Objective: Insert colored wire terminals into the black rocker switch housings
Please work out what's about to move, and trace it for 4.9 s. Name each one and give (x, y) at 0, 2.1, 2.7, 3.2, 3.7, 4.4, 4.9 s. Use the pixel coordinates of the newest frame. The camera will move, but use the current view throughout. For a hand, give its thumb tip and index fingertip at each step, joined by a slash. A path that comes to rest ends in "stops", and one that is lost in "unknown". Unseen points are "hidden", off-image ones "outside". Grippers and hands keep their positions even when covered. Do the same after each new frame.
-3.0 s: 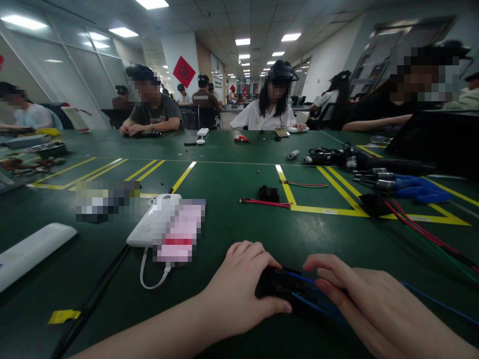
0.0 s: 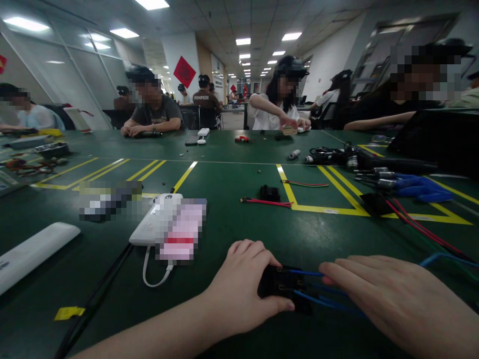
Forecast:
right hand: (351, 281)/(314, 280) (337, 277)/(319, 288) (342, 273)/(320, 286) (351, 278)/(319, 287) (331, 274)/(320, 292) (334, 273)/(324, 290) (336, 278)/(324, 290)

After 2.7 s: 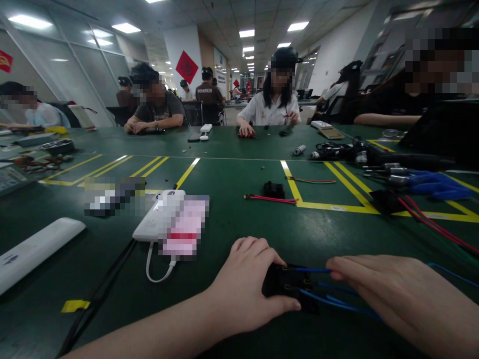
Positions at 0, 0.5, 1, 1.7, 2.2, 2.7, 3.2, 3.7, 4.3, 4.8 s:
right hand: (350, 273)/(326, 285) (360, 278)/(325, 286) (337, 273)/(326, 291) (341, 272)/(330, 289) (342, 277)/(329, 289) (348, 282)/(322, 285) (354, 278)/(321, 277) (332, 271)/(331, 291) (325, 273)/(334, 296) (329, 273)/(336, 299)

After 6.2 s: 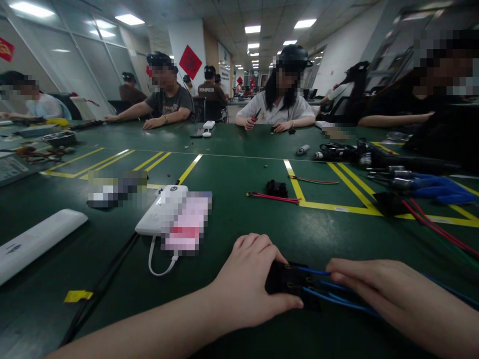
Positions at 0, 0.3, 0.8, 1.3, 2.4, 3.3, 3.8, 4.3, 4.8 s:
right hand: (327, 268)/(335, 292) (321, 270)/(330, 295) (331, 271)/(330, 292) (349, 272)/(337, 292) (328, 267)/(337, 290) (326, 267)/(335, 289) (340, 269)/(335, 289) (333, 264)/(335, 284) (331, 268)/(336, 289)

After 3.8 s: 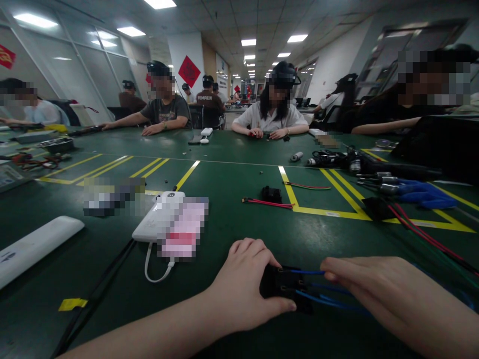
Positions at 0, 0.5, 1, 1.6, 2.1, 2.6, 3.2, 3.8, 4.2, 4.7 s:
right hand: (331, 273)/(327, 293) (324, 267)/(327, 288) (323, 272)/(328, 293) (330, 270)/(320, 286) (340, 274)/(322, 284) (320, 270)/(325, 291) (330, 272)/(322, 287) (336, 274)/(321, 285) (329, 272)/(323, 289) (328, 273)/(326, 293)

